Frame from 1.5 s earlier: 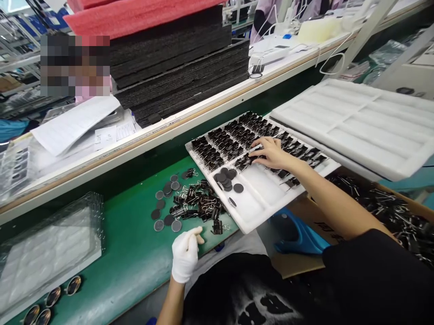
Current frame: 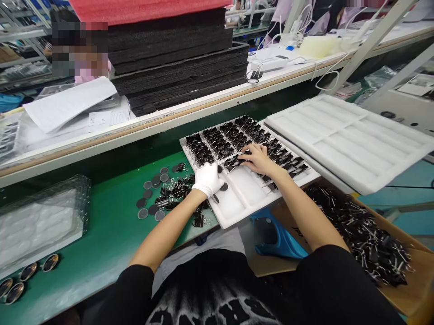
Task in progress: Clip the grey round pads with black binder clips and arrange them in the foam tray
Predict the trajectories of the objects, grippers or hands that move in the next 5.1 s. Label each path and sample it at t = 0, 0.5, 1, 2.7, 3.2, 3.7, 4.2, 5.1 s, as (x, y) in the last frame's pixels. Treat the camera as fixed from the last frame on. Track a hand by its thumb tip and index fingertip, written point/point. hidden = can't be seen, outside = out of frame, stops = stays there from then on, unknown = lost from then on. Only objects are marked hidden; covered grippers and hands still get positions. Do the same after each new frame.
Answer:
round metal case with orange interior: (50, 263) (50, 263) (50, 263) (50, 263) (111, 217) (128, 212) (166, 206) (156, 216)
round metal case with orange interior: (28, 272) (28, 272) (28, 272) (105, 241) (116, 231) (126, 221) stops
round metal case with orange interior: (15, 292) (15, 292) (15, 292) hidden (118, 239) (118, 235) stops
grey round pad: hidden hidden hidden hidden (199, 204) (174, 214) (195, 211) (185, 220)
left hand: (219, 177)/(216, 169) (221, 173)/(219, 168) (223, 171)/(215, 166) (120, 242)/(105, 236) (141, 214)/(136, 208) (173, 219)/(167, 208) (169, 203)/(166, 197) (177, 226)/(157, 232)
right hand: (242, 161)/(238, 160) (242, 163)/(238, 160) (225, 195)/(221, 189) unknown

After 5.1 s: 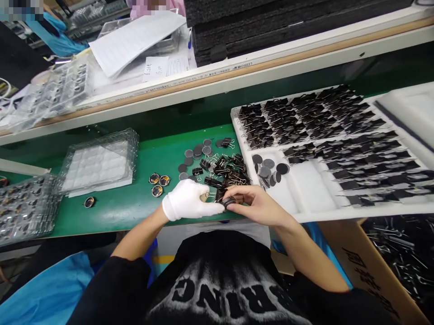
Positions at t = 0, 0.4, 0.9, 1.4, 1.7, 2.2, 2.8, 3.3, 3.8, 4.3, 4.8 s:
round metal case with orange interior: (229, 203) (242, 194) (238, 209) (267, 195) (264, 206) (244, 203) (246, 202) (243, 201) (245, 207) (267, 202) (290, 180)
grey round pad: (229, 201) (242, 193) (239, 207) (267, 193) (265, 204) (244, 202) (247, 200) (243, 199) (246, 206) (269, 200) (292, 179)
black binder clip: (220, 194) (221, 197) (231, 211) (280, 185) (283, 200) (253, 201) (259, 194) (255, 194) (259, 204) (283, 203) (310, 182)
black binder clip: hidden hidden hidden hidden hidden (231, 207) (234, 213) (237, 209) (240, 208) (263, 201) (284, 178)
left hand: (217, 203)/(196, 203) (216, 205)/(195, 206) (222, 222)/(199, 218) (249, 217)/(232, 207) (234, 199)/(224, 208) (218, 210)/(207, 213) (228, 223)/(207, 221) (230, 220)/(209, 224) (232, 208)/(223, 221) (253, 200)/(245, 200) (283, 184)/(270, 180)
right hand: (226, 207)/(222, 202) (237, 196)/(232, 188) (236, 216)/(228, 206) (270, 192)/(274, 179) (268, 203)/(271, 197) (238, 210)/(237, 200) (249, 199)/(249, 192) (242, 204)/(245, 192) (248, 211)/(252, 201) (272, 212)/(271, 191) (325, 187)/(336, 167)

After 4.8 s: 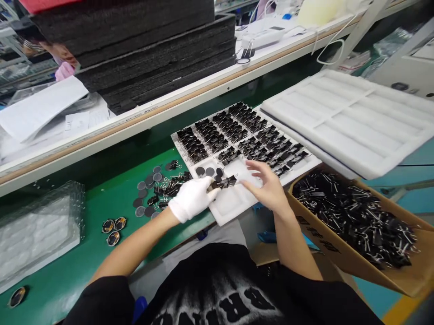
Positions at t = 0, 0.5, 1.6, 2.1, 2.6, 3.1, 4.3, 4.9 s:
black binder clip: (231, 181) (238, 160) (237, 163) stops
black binder clip: (218, 183) (232, 164) (231, 168) stops
left hand: (218, 188)/(212, 188) (236, 169)/(226, 169) (218, 175)/(212, 168) (228, 159)/(222, 159) (233, 157)/(226, 157) stops
right hand: (242, 181)/(243, 164) (253, 172)/(249, 166) (232, 155)/(230, 158) (251, 152)/(245, 147) (248, 173)/(245, 159) (248, 173)/(245, 159) (243, 170)/(241, 160) (245, 169)/(243, 162)

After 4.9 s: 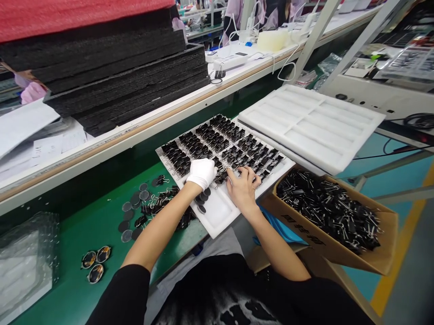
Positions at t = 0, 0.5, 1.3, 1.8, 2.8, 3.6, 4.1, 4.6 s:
round metal case with orange interior: (96, 274) (96, 274) (96, 274) (96, 274) (96, 274) (96, 274) (110, 281) (141, 266)
grey round pad: hidden hidden hidden hidden hidden hidden (203, 201) (149, 258)
left hand: (216, 166)/(210, 167) (215, 169)/(208, 170) (224, 177)/(219, 177) (223, 176)/(218, 178) (202, 179)/(196, 177) (82, 283)/(61, 281) (127, 269)/(111, 267) (157, 262)/(144, 244)
right hand: (230, 178)/(228, 171) (230, 181)/(225, 169) (233, 181)/(226, 170) (239, 179)/(234, 172) (242, 181)/(235, 181) (201, 203)/(196, 193) (203, 205)/(204, 202) (156, 253)/(153, 252)

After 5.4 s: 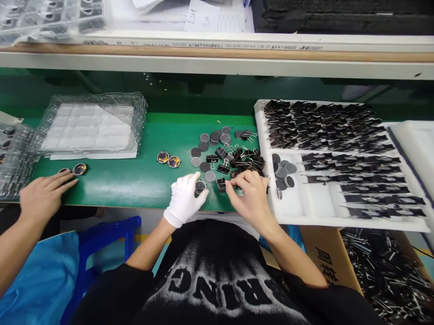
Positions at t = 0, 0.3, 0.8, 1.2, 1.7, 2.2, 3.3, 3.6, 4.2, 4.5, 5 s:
round metal case with orange interior: (199, 189) (200, 190) (205, 197) (208, 196) (211, 195) (211, 194) (205, 192) (207, 195) (210, 196) (211, 196) (207, 192)
grey round pad: (199, 187) (200, 189) (205, 196) (209, 196) (211, 194) (211, 194) (203, 188) (207, 192) (212, 196) (212, 197) (207, 189)
black binder clip: (222, 185) (216, 195) (217, 192) (218, 194) (217, 194) (215, 193) (205, 190) (199, 193) (204, 199) (203, 197) (200, 192)
left hand: (205, 190)/(199, 175) (205, 197)/(200, 185) (206, 204)/(204, 190) (212, 204)/(209, 189) (216, 203)/(210, 188) (218, 201)/(212, 187) (201, 198)/(199, 179) (203, 200)/(202, 187) (210, 204)/(207, 190) (214, 203)/(210, 191) (209, 194)/(206, 186)
right hand: (227, 181)/(229, 187) (223, 190)/(227, 189) (220, 169)/(221, 153) (219, 169)/(225, 154) (222, 169)/(226, 158) (222, 169)/(227, 158) (223, 190)/(226, 194) (224, 172)/(223, 158) (222, 171)/(225, 153) (222, 170)/(226, 154) (227, 164)/(227, 149)

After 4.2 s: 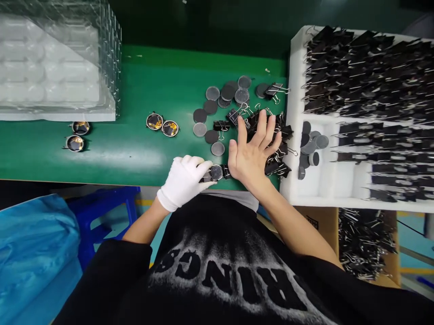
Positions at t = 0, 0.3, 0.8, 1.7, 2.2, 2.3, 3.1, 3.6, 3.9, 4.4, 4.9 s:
round metal case with orange interior: (170, 128) (170, 128) (170, 128) (170, 128) (170, 128) (170, 128) (170, 128) (172, 132) (198, 148) (201, 160) (202, 161)
black binder clip: (227, 172) (221, 172) (219, 166) (372, 163) (368, 162) (368, 162) hidden hidden hidden hidden hidden
grey round pad: hidden hidden hidden hidden hidden hidden (304, 171) (233, 161) (219, 155) (201, 157) (202, 157)
left hand: (213, 181)/(210, 165) (218, 180)/(214, 166) (215, 172)/(210, 161) (361, 168)/(340, 156) (349, 165)/(343, 147) (344, 165)/(340, 146) (172, 140)/(153, 121) (173, 144)/(169, 127) (195, 160)/(190, 136) (198, 165)/(198, 140) (205, 166)/(199, 150)
right hand: (232, 142)/(239, 118) (232, 142)/(239, 119) (246, 135)/(247, 111) (357, 202)/(372, 194) (352, 196)/(360, 187) (354, 196)/(361, 186) (304, 174)/(300, 164) (238, 167)/(236, 159) (220, 156)/(217, 149) (203, 157)/(200, 154) (222, 136)/(219, 125)

